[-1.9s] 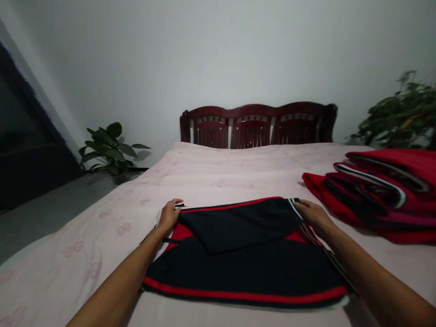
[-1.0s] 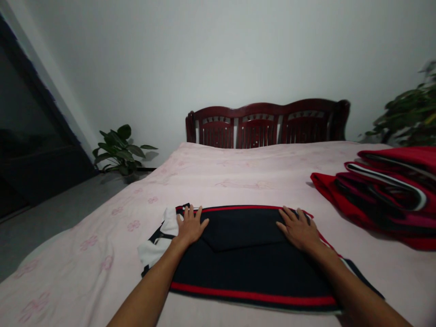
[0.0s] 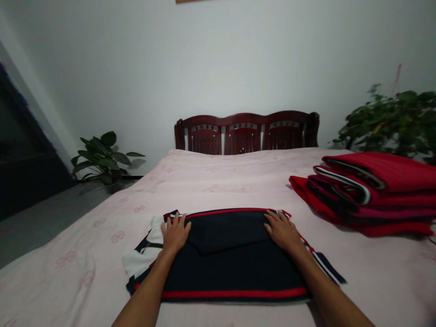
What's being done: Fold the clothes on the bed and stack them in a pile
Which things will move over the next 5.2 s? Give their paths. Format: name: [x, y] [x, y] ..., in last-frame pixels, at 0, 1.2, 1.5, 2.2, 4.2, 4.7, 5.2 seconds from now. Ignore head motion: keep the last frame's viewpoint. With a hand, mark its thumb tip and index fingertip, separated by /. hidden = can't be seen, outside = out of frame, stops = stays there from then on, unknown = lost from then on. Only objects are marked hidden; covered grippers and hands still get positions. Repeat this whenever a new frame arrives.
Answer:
red, navy and white track jacket: [230, 254] [230, 254] [229, 254] [230, 254] [220, 254] [206, 253] [191, 253]
left hand: [189, 223]/[184, 214] [187, 223]/[183, 214] [187, 222]/[183, 214] [187, 222]/[183, 215] [284, 260]/[270, 223] unknown

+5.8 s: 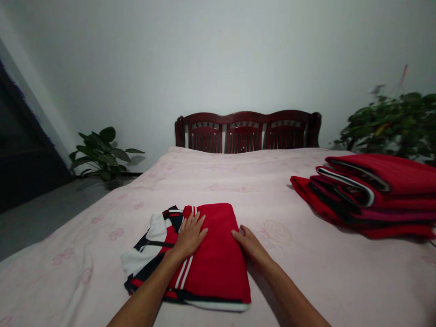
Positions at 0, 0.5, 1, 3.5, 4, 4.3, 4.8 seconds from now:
red, navy and white track jacket: [201, 256] [259, 264] [213, 248] hidden hidden [405, 168] [410, 170]
left hand: [206, 228]/[204, 216] [255, 227]/[247, 216] unknown

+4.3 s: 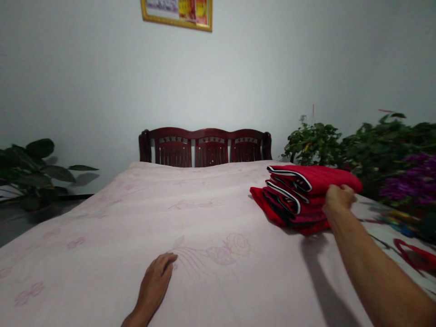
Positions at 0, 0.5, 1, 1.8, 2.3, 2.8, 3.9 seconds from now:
right hand: [330, 189]/[337, 184] [242, 246]/[238, 237] [240, 248]/[234, 242] [240, 248]/[233, 243] [239, 248]/[233, 244] [239, 248]/[233, 243] [247, 241]/[244, 237]

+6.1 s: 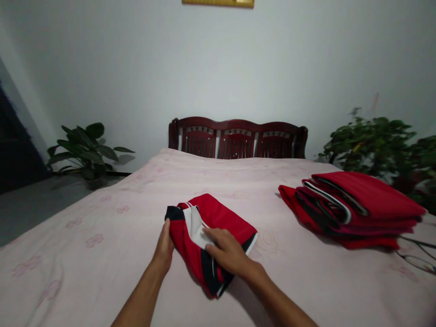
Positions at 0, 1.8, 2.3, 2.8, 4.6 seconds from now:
red, navy and white track jacket: [210, 238] hidden [160, 244] [137, 259] [103, 235]
red, navy and white track jacket: [368, 192] [368, 192] [368, 192] [368, 192] [377, 172]

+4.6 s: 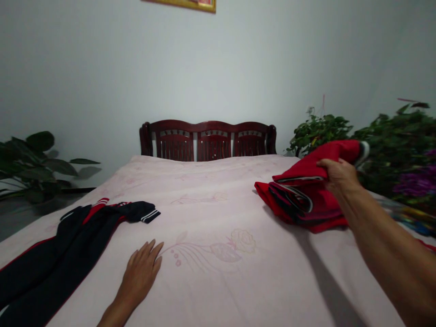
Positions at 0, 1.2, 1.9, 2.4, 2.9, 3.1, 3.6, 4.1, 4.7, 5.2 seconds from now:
red, navy and white track jacket: [324, 164] [160, 276] [162, 263] [169, 277] [182, 274] [183, 273] [136, 186] [57, 262] [92, 230] [35, 263]
red, navy and white track jacket: [315, 195] [315, 195] [315, 195] [315, 195] [315, 195] [315, 195] [315, 195] [315, 195] [315, 195] [306, 185]
left hand: [158, 258]/[161, 244] [113, 247]/[136, 241] [125, 252]/[131, 254] [124, 309]/[141, 253] outside/[147, 279] outside/[154, 274] [102, 153]/[89, 151] [49, 289]/[55, 290] [141, 229]/[141, 226] [163, 256]/[168, 243]
right hand: [317, 159]/[312, 155] [179, 250]/[177, 225] [242, 194]/[241, 192] [257, 233]/[257, 225] [258, 237]/[255, 229] [259, 236]/[255, 228] [261, 237]/[258, 229] [258, 239]/[253, 232] [270, 232]/[272, 226] unknown

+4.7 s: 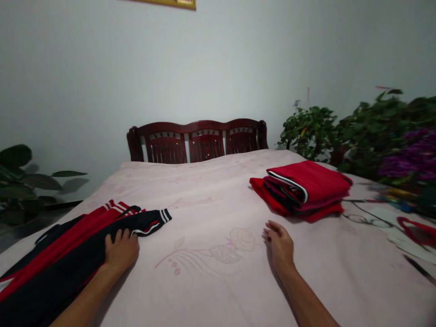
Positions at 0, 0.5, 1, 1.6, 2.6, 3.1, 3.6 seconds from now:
red, navy and white track jacket: [75, 250] outside stops
red, navy and white track jacket: [309, 181] [302, 177] [294, 172] [202, 251] [183, 265] [176, 277] [174, 269]
left hand: [135, 241]/[135, 237] [161, 267]/[166, 251] [160, 264]/[165, 251] [156, 266]/[161, 254] [81, 282]/[86, 274] [120, 279]/[133, 267] [128, 238]/[128, 235]

